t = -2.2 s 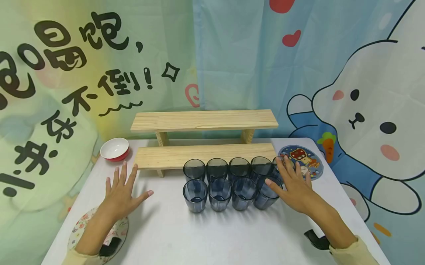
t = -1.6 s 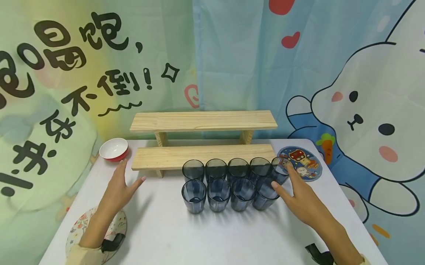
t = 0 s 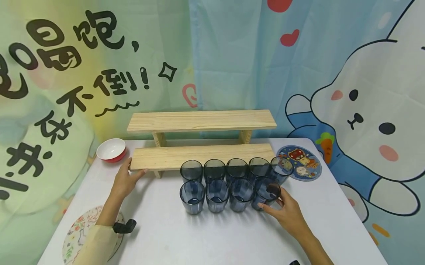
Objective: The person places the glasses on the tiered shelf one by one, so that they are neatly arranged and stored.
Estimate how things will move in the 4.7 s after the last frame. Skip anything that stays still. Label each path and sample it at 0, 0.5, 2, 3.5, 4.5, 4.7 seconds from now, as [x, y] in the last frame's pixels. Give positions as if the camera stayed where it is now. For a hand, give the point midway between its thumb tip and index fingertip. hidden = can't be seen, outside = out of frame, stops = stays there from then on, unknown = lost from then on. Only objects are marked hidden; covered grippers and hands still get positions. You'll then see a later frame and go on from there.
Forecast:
blue translucent glass: [266, 194] [266, 196] [285, 152] [268, 103] stops
right hand: [267, 192] [268, 193] [287, 154] [269, 104] [270, 101] [273, 101]

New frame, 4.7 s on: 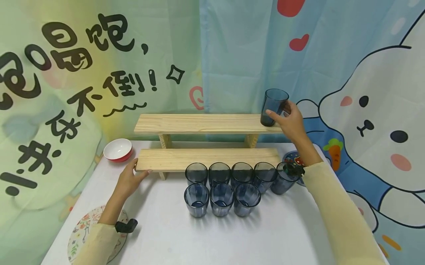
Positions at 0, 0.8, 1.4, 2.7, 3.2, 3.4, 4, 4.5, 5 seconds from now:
blue translucent glass: [246, 199] [246, 199] [246, 199] [248, 200] [251, 199] [254, 196] [263, 160] [260, 129] [250, 112]
right hand: [280, 105] [287, 168] [255, 196] [251, 198] [254, 196] [256, 192] [264, 161] [262, 129] [254, 111]

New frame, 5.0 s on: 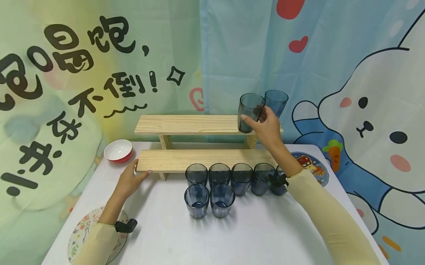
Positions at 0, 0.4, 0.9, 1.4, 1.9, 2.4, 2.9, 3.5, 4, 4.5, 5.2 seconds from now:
right hand: [253, 112] [251, 107] [249, 106] [248, 106] [248, 106] [249, 106] [260, 108] [264, 144] [245, 184] [234, 194] [227, 198]

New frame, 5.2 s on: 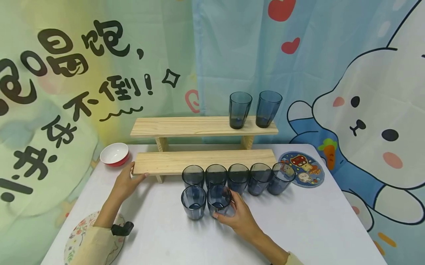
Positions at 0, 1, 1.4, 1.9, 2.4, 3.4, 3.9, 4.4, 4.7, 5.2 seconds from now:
blue translucent glass: [218, 201] [219, 201] [221, 192] [224, 159] [221, 132] [211, 112] stops
right hand: [223, 199] [224, 200] [226, 191] [228, 159] [225, 133] [216, 111] [216, 109] [216, 109] [216, 109] [222, 115]

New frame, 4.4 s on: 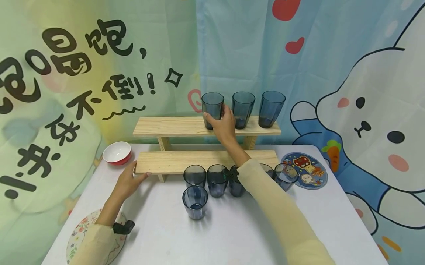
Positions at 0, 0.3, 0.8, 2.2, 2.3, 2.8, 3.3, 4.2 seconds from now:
right hand: [218, 108] [219, 109] [225, 115] [209, 201] [208, 200] [204, 199] [202, 201] [198, 199]

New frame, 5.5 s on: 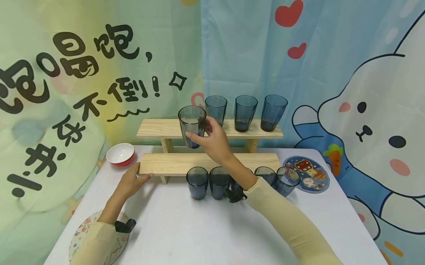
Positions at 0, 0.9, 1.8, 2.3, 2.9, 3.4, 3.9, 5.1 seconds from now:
blue translucent glass: [193, 127] [184, 114] stops
right hand: [199, 125] [191, 110] [191, 108] [193, 108] [193, 117] [210, 137] [272, 158] [289, 181]

